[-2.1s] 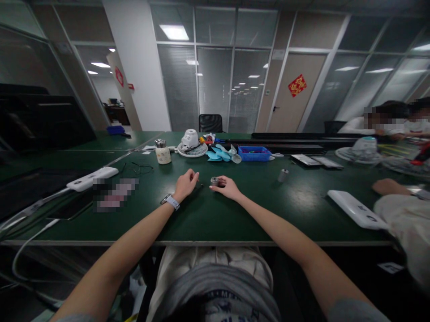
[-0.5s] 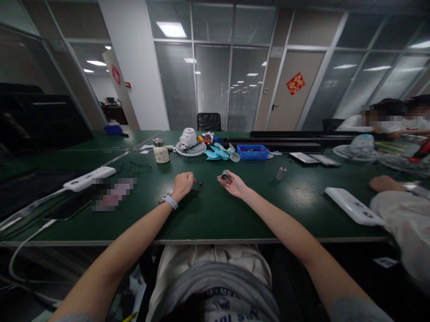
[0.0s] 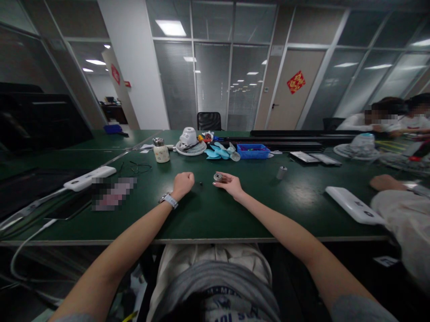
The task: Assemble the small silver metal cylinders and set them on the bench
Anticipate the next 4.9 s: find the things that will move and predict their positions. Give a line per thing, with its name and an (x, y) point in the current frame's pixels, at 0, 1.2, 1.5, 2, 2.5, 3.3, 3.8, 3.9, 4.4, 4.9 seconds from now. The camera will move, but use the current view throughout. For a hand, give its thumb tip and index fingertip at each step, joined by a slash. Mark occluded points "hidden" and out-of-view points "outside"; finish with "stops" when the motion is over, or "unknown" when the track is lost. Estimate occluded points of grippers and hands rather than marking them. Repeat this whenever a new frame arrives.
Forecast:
small silver metal cylinder: (218, 178) (268, 167) stops
small silver metal cylinder: (282, 173) (282, 173) (282, 173) (282, 173) hidden hidden (281, 171) (281, 170) (213, 177) (213, 182)
tiny black ring-shaped part: (201, 183) (201, 183) (201, 183) (203, 180) (267, 160) hidden hidden hidden hidden hidden
left hand: (190, 176)/(192, 183) (191, 177)/(193, 185) (192, 176)/(193, 184) (191, 176)/(192, 184) (193, 178)/(196, 182) (194, 178)/(197, 183) (195, 179)/(198, 184) (195, 179)/(198, 184) (208, 177)/(210, 172) (212, 178)/(212, 178)
right hand: (214, 185)/(216, 172) (264, 168)/(272, 164) (237, 168)/(239, 160) (204, 177)/(206, 177) (271, 159)/(270, 161) (275, 165)/(285, 161) (276, 173)/(281, 169) (277, 172)/(281, 168) (207, 183)/(207, 176) (206, 188)/(215, 184)

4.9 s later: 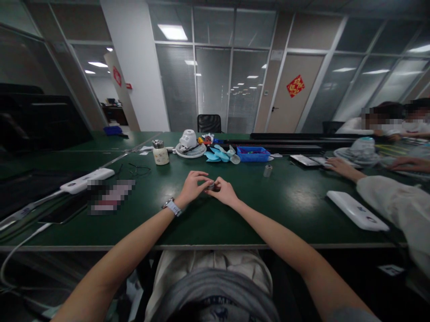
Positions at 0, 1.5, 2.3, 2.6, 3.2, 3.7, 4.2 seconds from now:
small silver metal cylinder: (212, 186) (226, 185) (223, 187) (218, 183) (220, 184) (226, 174) (286, 169)
left hand: (212, 182)/(212, 182) (189, 183)/(190, 186) (189, 182)/(190, 185) (189, 182)/(190, 185) (191, 182)/(192, 186) stops
right hand: (205, 192)/(215, 188) (226, 176)/(221, 179) (225, 178)/(218, 184) (214, 186)/(214, 180) (217, 189)/(215, 179) (226, 171)/(229, 166) (282, 168)/(290, 165)

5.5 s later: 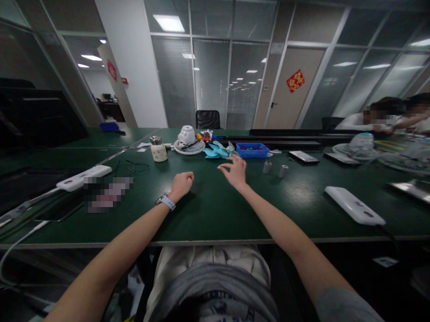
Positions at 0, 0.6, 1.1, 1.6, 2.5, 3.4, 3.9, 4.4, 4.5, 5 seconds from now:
small silver metal cylinder: (267, 167) (267, 167) (267, 167) (268, 167) (213, 182) (219, 180) (218, 177) (220, 178) (219, 181) (220, 185)
tiny black ring-shaped part: (218, 167) (284, 166) hidden hidden hidden hidden hidden hidden hidden hidden
left hand: (189, 179)/(192, 183) (190, 180)/(193, 184) (190, 180)/(193, 184) (190, 180)/(193, 185) (208, 178)/(206, 171) (201, 184)/(199, 175) (192, 171)/(194, 169) (190, 172)/(195, 176) stops
right hand: (221, 166)/(221, 167) (289, 163)/(290, 165) (285, 161)/(289, 160) (266, 164)/(272, 166) (206, 186)/(208, 181) (213, 186)/(215, 177) (220, 175)/(216, 175) (217, 176)/(215, 177) (213, 181)/(215, 177) (217, 187)/(213, 180)

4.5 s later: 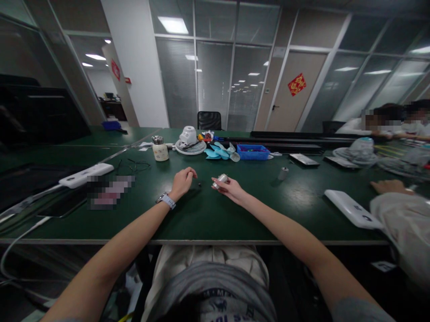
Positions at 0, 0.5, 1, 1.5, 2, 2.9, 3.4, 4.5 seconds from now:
small silver metal cylinder: (220, 182) (221, 185) (217, 184) (230, 172) (271, 168) stops
tiny black ring-shaped part: (200, 184) (200, 184) (200, 184) (200, 184) (200, 184) (197, 185) (269, 162) hidden
right hand: (214, 181)/(216, 178) (217, 187)/(214, 180) (218, 187)/(211, 188) (225, 177)/(228, 169) (266, 169)/(271, 166) (196, 186)/(198, 183) (274, 161)/(274, 163) (280, 170)/(286, 170)

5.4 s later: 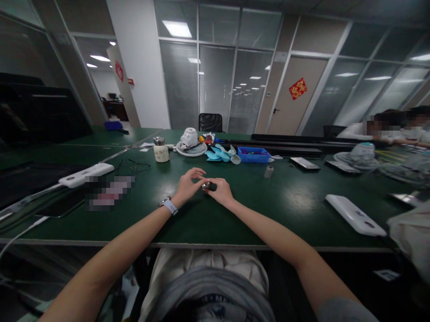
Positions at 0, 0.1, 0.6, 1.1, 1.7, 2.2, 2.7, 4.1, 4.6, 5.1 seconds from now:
small silver metal cylinder: (210, 186) (211, 186) (212, 185) (211, 187) (213, 183) (220, 185) (213, 188) (284, 176) stops
tiny black ring-shaped part: (205, 185) (205, 184) (205, 177) (200, 187) hidden hidden hidden (197, 187) (200, 185) (287, 170)
left hand: (208, 180)/(204, 174) (210, 183)/(205, 176) (205, 177)/(201, 176) (201, 188)/(200, 184) (201, 188)/(200, 183) (202, 187)/(201, 184) (202, 188)/(201, 184) (177, 173)/(184, 175) stops
right hand: (203, 190)/(202, 181) (204, 190)/(202, 181) (206, 189)/(205, 181) (206, 191)/(205, 183) (213, 178)/(214, 174) (218, 177)/(214, 178) (211, 180)/(209, 179) (243, 171)/(244, 162) (201, 182)/(202, 183) (290, 170)/(291, 170)

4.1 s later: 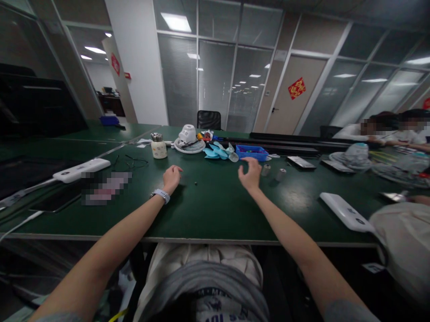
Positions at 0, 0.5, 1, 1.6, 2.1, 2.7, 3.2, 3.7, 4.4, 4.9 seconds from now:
small silver metal cylinder: (265, 170) (265, 170) (265, 170) (265, 170) (267, 168) (224, 177) (216, 182) (215, 181) (221, 178) (265, 167)
tiny black ring-shaped part: hidden hidden hidden hidden hidden hidden (212, 180) (204, 181) (194, 184) (194, 184)
tiny black ring-shaped part: (196, 183) (198, 181) (284, 168) (282, 168) hidden hidden hidden hidden hidden hidden
left hand: (176, 169)/(182, 172) (177, 169)/(182, 172) (178, 170)/(184, 173) (179, 170)/(185, 173) (180, 171)/(185, 174) (199, 173)/(202, 171) (212, 180)/(211, 176) (199, 178)/(196, 163) (171, 167)/(172, 163) (172, 168)/(173, 165)
right hand: (242, 168)/(242, 159) (199, 179)/(200, 180) (287, 168)/(288, 168) (284, 168)/(284, 169) (261, 168)/(274, 160) (218, 182)/(221, 175) (209, 189)/(210, 179) (209, 188)/(212, 179) (216, 182)/(219, 175) (260, 168)/(268, 164)

